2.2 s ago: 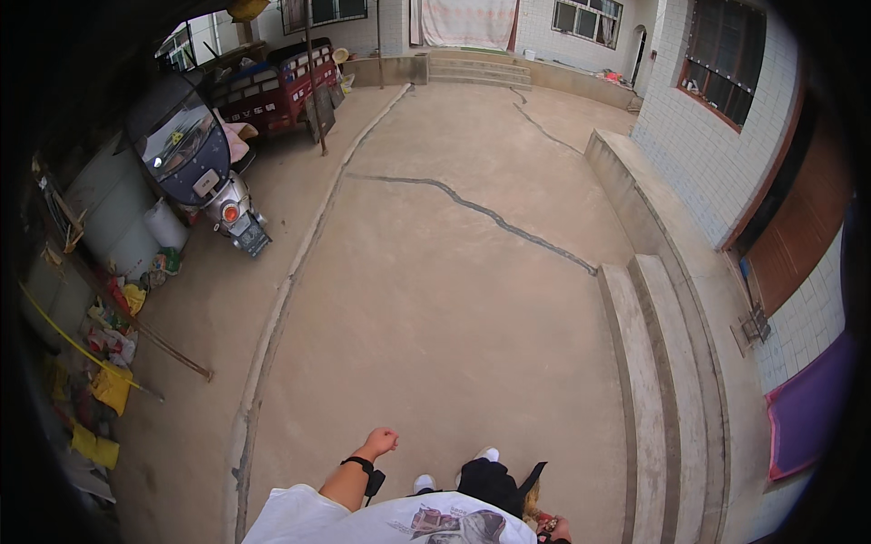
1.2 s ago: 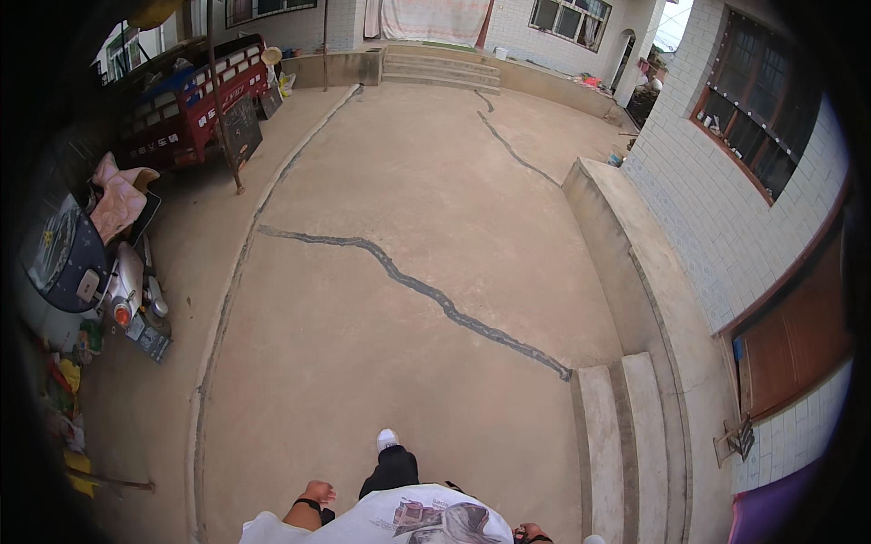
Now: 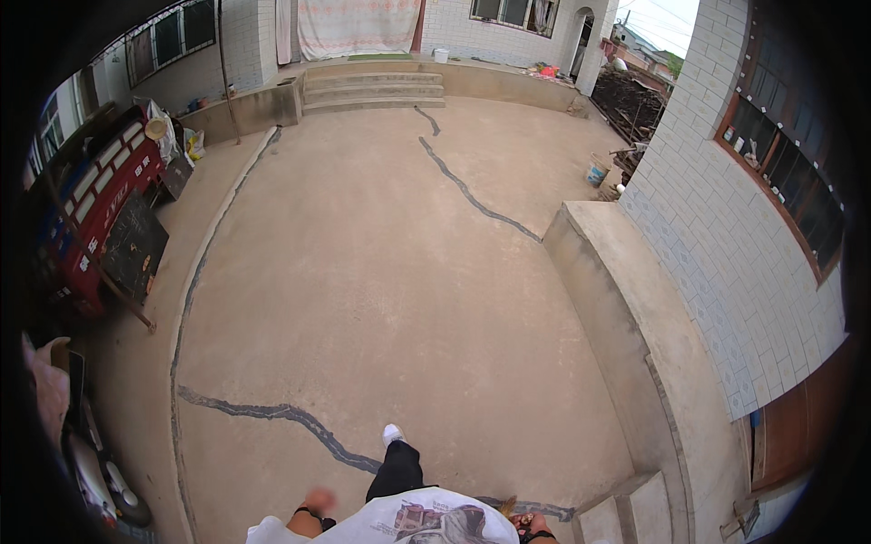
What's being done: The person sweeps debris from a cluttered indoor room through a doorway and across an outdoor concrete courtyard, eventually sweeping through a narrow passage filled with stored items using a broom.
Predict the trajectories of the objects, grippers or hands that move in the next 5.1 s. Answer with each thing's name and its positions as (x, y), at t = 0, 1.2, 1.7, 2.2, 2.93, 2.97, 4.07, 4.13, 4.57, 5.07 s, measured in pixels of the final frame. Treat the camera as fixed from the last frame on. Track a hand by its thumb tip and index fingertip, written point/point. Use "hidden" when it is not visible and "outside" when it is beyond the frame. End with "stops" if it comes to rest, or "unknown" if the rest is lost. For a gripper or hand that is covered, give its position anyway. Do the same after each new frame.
straw hand broom with red handle band: (509, 511) (449, 270) (391, 187) (341, 165) (326, 131) (324, 129) (282, 108) (283, 109) (319, 115) (376, 100)
left hand: (327, 495)/(331, 498) (321, 283)/(323, 288) (295, 185)/(297, 187) (259, 178)/(260, 181) (257, 138)/(258, 140) (256, 137)/(257, 138) (258, 113)/(259, 114) (257, 113)/(258, 115) (268, 107)/(268, 109) (316, 86)/(316, 87)
right hand: (523, 512)/(519, 516) (461, 266)/(458, 265) (402, 195)/(401, 198) (349, 166)/(348, 167) (333, 130)/(332, 129) (330, 128)/(330, 127) (284, 109)/(285, 109) (286, 110)/(287, 110) (324, 115)/(322, 117) (360, 104)/(360, 106)

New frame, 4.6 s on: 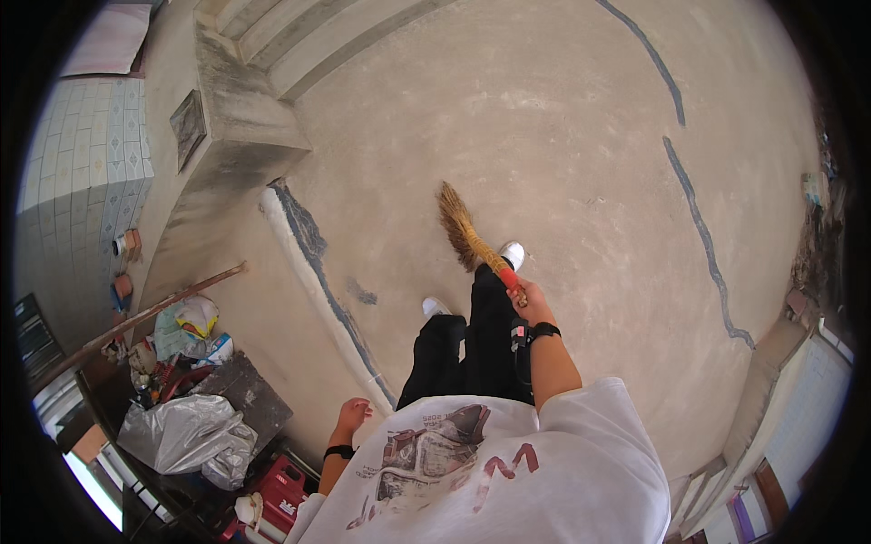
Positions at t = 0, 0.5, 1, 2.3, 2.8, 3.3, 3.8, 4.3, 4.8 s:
straw hand broom with red handle band: (479, 246) (686, 216) (612, 271) (751, 180) (723, 192) (789, 182) (801, 198) (781, 165) (827, 195)
left hand: (364, 404)/(369, 404) (419, 213)/(423, 211) (495, 28)/(497, 30) (735, 32)/(735, 35) (754, 45)/(753, 49) (778, 54)/(776, 56) (788, 68)/(785, 69) (800, 82)/(798, 83) unknown
right hand: (520, 278)/(513, 281) (644, 243)/(642, 246) (582, 299)/(581, 304) (738, 191)/(735, 180) (722, 182)/(727, 181) (784, 180)/(787, 175) (795, 193)/(796, 186) (780, 169)/(782, 172) (822, 191)/(824, 187)

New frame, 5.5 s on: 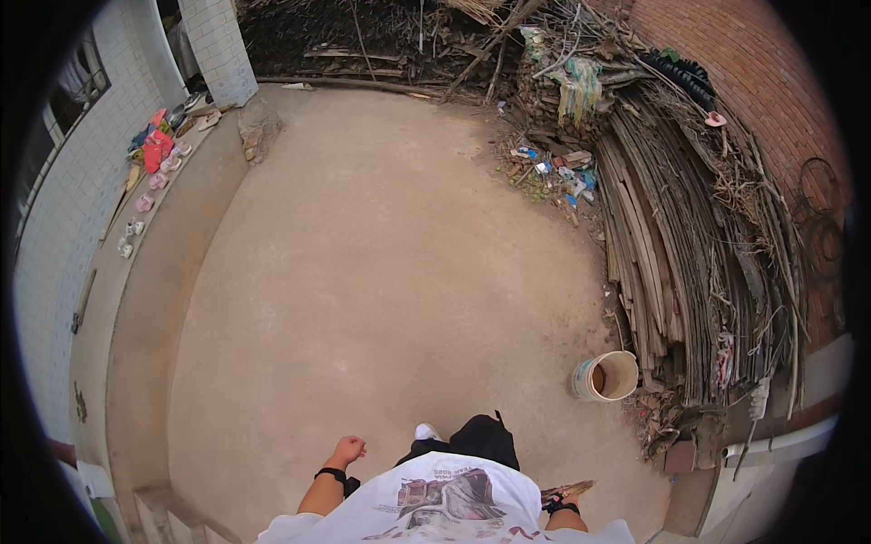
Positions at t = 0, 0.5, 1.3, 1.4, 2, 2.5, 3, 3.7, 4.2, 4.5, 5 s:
straw hand broom with red handle band: (563, 492) (478, 320) (377, 128) (364, 131) (349, 110) (348, 86) (326, 74) (277, 61) (269, 62) (260, 56) (234, 54)
left hand: (365, 443)/(366, 446) (319, 360)/(322, 365) (277, 211)/(280, 214) (269, 196)/(272, 198) (269, 159)/(273, 161) (280, 110)/(281, 112) (274, 99)/(275, 102) (257, 82)/(259, 83) (231, 82)/(233, 83) (224, 78)/(226, 79) (208, 82)/(210, 82)
right hand: (568, 486)/(563, 489) (487, 341)/(486, 343) (400, 140)/(399, 143) (383, 139)/(383, 141) (361, 109)/(361, 111) (357, 84)/(356, 86) (331, 73)/(332, 75) (288, 55)/(289, 55) (276, 56)/(277, 56) (265, 51)/(265, 51) (238, 47)/(242, 47)

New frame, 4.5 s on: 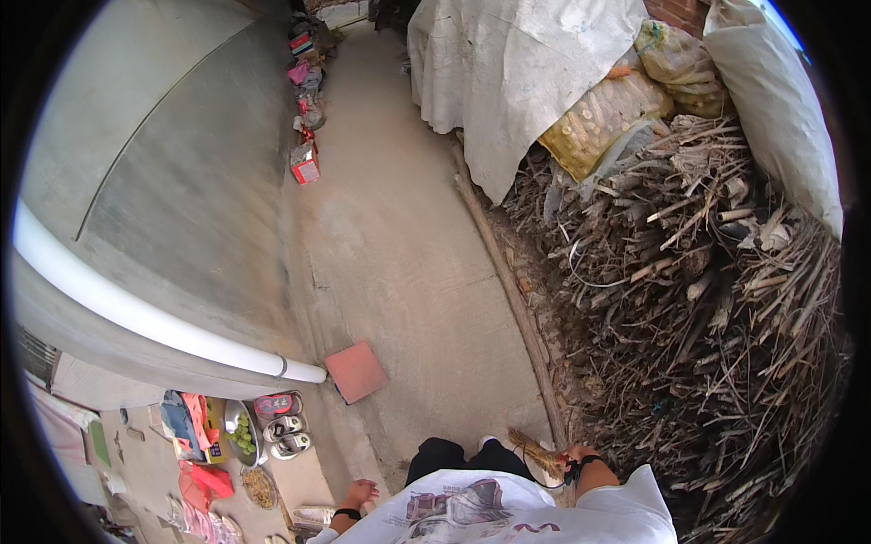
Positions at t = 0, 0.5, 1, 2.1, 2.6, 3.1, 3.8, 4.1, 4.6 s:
straw hand broom with red handle band: (540, 454) (522, 333) (462, 214) (434, 171) (393, 88) (390, 68) (390, 58) (378, 59) (367, 34)
left hand: (370, 484)/(376, 485) (372, 370)/(377, 374) (333, 310)/(338, 311) (310, 168)/(313, 173) (303, 110)/(305, 114) (304, 93)/(306, 96) (308, 78)/(310, 78) (302, 65)/(303, 68) (305, 46)/(306, 47)
right hand: (566, 452)/(562, 460) (550, 328)/(560, 340) (490, 238)/(491, 244) (460, 168)/(461, 172) (406, 84)/(405, 87) (402, 70)/(400, 71) (396, 57)/(394, 54) (378, 58)/(382, 58) (370, 36)/(367, 35)

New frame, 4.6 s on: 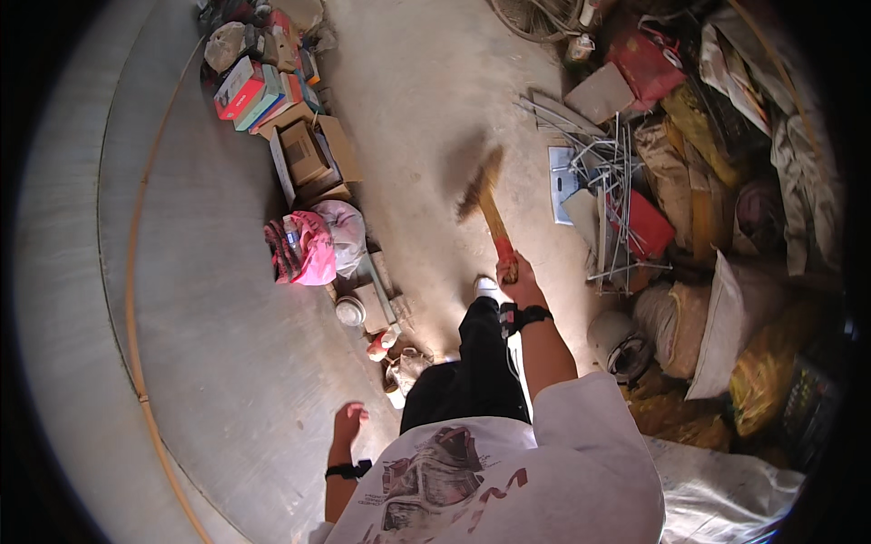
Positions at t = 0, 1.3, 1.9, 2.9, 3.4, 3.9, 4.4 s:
straw hand broom with red handle band: (491, 212) (378, 148) (453, 266) (409, 144) (399, 167) (379, 211) (387, 71)
left hand: (358, 409)/(362, 405) (348, 296)/(353, 293) (555, 331)/(554, 325) (527, 315)/(528, 311) (497, 319)/(499, 313) (488, 371)/(490, 366) (368, 234)/(371, 234)
right hand: (514, 250)/(508, 257) (423, 164)/(434, 166) (498, 244)/(500, 238) (439, 145)/(443, 146) (438, 167)/(445, 167) (398, 194)/(404, 197) (415, 67)/(414, 72)

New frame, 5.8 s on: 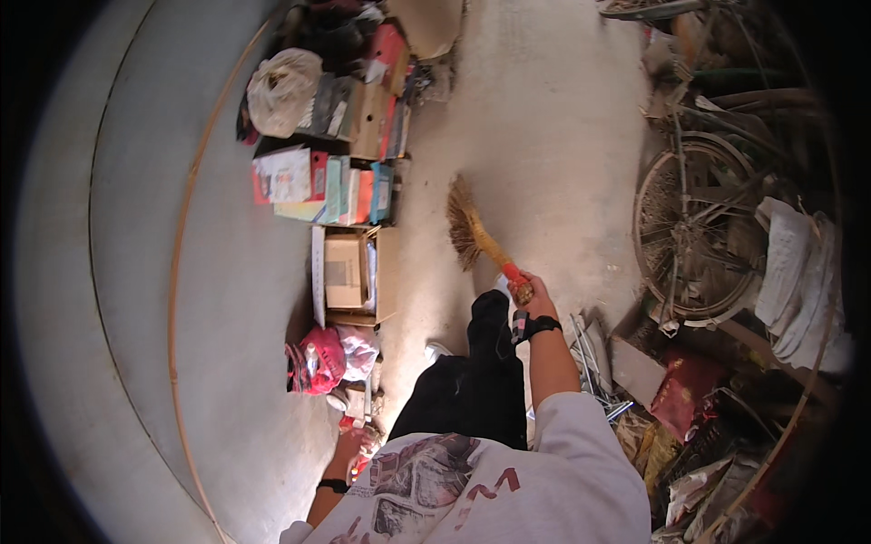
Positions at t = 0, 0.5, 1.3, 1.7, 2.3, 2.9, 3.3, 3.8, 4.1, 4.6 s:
straw hand broom with red handle band: (485, 241) (595, 230) (641, 318) (622, 295) (610, 259) (625, 290) (588, 341) (599, 197) (604, 146) (558, 97)
left hand: (361, 433)/(366, 432) (375, 356)/(381, 353) (381, 342)/(386, 341) (433, 338)/(436, 338) (415, 355)/(419, 353) (411, 321)/(416, 320) (397, 286)/(402, 286) (375, 242)/(380, 245) (434, 193)/(438, 194) (403, 238)/(409, 237)
right hand: (521, 270)/(513, 276) (589, 273)/(580, 278) (626, 318)/(616, 320) (602, 338)/(594, 344) (594, 267)/(586, 269) (621, 331)/(609, 331) (588, 373)/(590, 361) (598, 204)/(595, 204) (606, 157)/(598, 157) (551, 131)/(551, 139)

